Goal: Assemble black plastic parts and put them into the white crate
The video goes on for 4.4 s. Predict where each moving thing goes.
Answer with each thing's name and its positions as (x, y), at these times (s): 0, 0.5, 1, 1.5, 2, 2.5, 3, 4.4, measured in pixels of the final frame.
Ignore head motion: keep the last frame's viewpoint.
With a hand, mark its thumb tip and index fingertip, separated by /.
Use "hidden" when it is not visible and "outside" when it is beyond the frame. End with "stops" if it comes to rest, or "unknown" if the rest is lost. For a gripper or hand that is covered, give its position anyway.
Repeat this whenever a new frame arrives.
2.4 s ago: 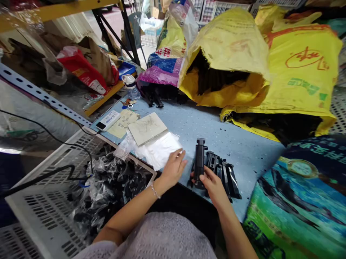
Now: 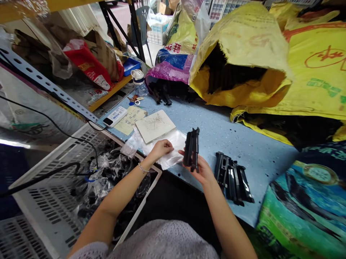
black plastic assembly: (191, 149) (179, 159) (178, 149) hidden hidden hidden hidden hidden
black plastic assembly: (221, 170) (221, 170) (221, 170) (221, 175) (204, 155) (190, 143) (183, 151) hidden
small clear plastic bag: hidden hidden hidden hidden hidden (172, 153) (182, 148) hidden
left hand: (173, 149)/(172, 149) (164, 147)/(171, 143) (172, 166)/(185, 153) (115, 176)/(118, 174) (172, 161)/(174, 158) (170, 147)/(174, 148) (175, 169)/(189, 157) (142, 172)/(136, 166)
right hand: (190, 156)/(185, 152) (183, 165)/(180, 166) (179, 157)/(177, 158) (235, 173)/(222, 161) (216, 159)/(213, 151) (188, 151)/(184, 149) (182, 160)/(179, 167) (155, 188)/(153, 188)

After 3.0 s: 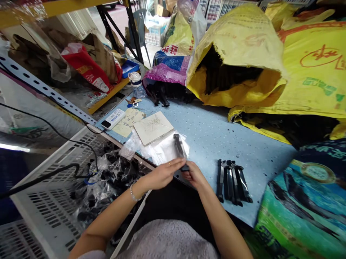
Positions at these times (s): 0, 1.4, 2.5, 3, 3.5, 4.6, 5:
black plastic assembly: (224, 181) (224, 181) (224, 181) (224, 181) (224, 180) (186, 146) (181, 163)
small clear plastic bag: hidden hidden (159, 197) (107, 191) hidden hidden hidden
left hand: (173, 170)/(186, 158) (141, 173)/(135, 168) (154, 214)/(152, 202) (111, 188)/(112, 189) unknown
right hand: (179, 161)/(178, 167) (154, 189)/(152, 189) (166, 221)/(164, 224) (150, 223)/(146, 227) (221, 187)/(222, 183) (184, 151)/(181, 149) (182, 166)/(178, 169)

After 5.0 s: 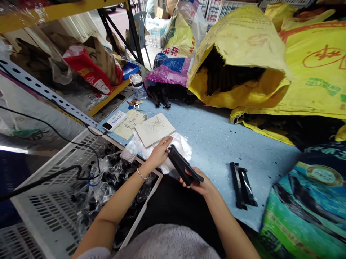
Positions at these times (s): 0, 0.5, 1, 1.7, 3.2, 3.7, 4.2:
pale yellow woven sack: (240, 59) (240, 59) (240, 59) (240, 59) (240, 59) (247, 57) (267, 56)
black plastic assembly: (184, 166) (161, 176) hidden hidden hidden hidden hidden
black plastic assembly: (242, 186) (242, 186) (238, 181) (183, 146) hidden hidden hidden
small clear plastic bag: (173, 149) (160, 176) hidden hidden hidden hidden hidden
left hand: (165, 149)/(173, 137) (158, 210)/(167, 205) (121, 176)/(116, 179) (176, 150)/(172, 149) unknown
right hand: (184, 169)/(180, 172) (180, 193)/(174, 186) (241, 188)/(241, 186) (186, 153)/(183, 154) (193, 179)/(188, 174) unknown

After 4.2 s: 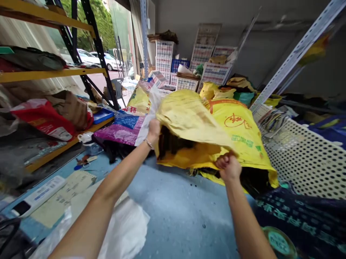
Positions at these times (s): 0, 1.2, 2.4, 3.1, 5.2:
pale yellow woven sack: (192, 129) (190, 142) stops
black plastic assembly: hidden (195, 232) outside outside outside
black plastic assembly: hidden (170, 201) (169, 208) outside outside
black plastic assembly: hidden hidden (168, 186) (168, 186) (149, 235)
left hand: (158, 117)/(161, 119) (161, 230)/(159, 213) outside/(162, 250) outside/(167, 246) (154, 232)/(157, 229)
right hand: (225, 153)/(227, 164) (193, 207)/(194, 202) (176, 228)/(176, 226) (174, 231)/(171, 238) (161, 231)/(160, 246)

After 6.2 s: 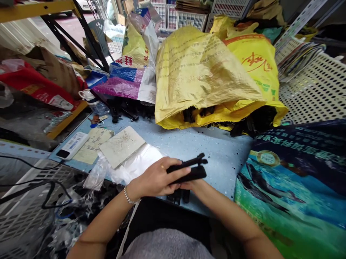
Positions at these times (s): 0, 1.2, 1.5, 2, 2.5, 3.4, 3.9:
black plastic assembly: (185, 195) (185, 195) (185, 195) (185, 195) (185, 195) (202, 190) (215, 190)
black plastic assembly: (188, 170) (178, 185) stops
black plastic assembly: hidden (172, 158) (176, 156) (161, 171) (164, 189) hidden hidden
black plastic assembly: hidden (182, 136) (182, 136) (182, 139) (168, 162) (169, 180) (172, 175)
left hand: (174, 183)/(187, 168) (180, 168)/(174, 148) (180, 166)/(173, 145) (163, 164)/(159, 160) (173, 159)/(169, 148) (167, 171)/(167, 164) (155, 173)/(156, 171)

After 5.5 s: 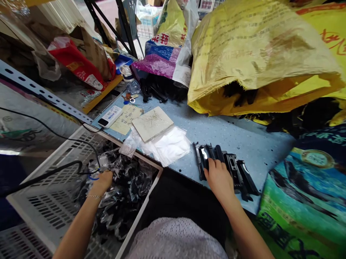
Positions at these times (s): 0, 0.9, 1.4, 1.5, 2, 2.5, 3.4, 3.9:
black plastic assembly: (217, 155) (217, 155) (217, 155) (217, 155) (217, 155) (215, 164) (185, 156) (176, 163)
black plastic assembly: (203, 160) (186, 141) (180, 153) (174, 158) (170, 160) hidden hidden hidden
small clear plastic bag: hidden (169, 145) (175, 148) (171, 152) (169, 157) hidden hidden hidden
small clear plastic bag: hidden hidden hidden hidden hidden hidden (172, 146) (172, 158)
left hand: (112, 179)/(115, 179) (167, 143)/(172, 143) (171, 167)/(185, 157) (166, 169)/(179, 161) (171, 194)/(182, 184) unknown
right hand: (207, 168)/(208, 160) (186, 150)/(186, 148) (181, 159)/(178, 159) (181, 162)/(179, 159) (179, 178)/(177, 167) (213, 147)/(205, 150) (199, 164)/(196, 162) (181, 170)/(179, 174)

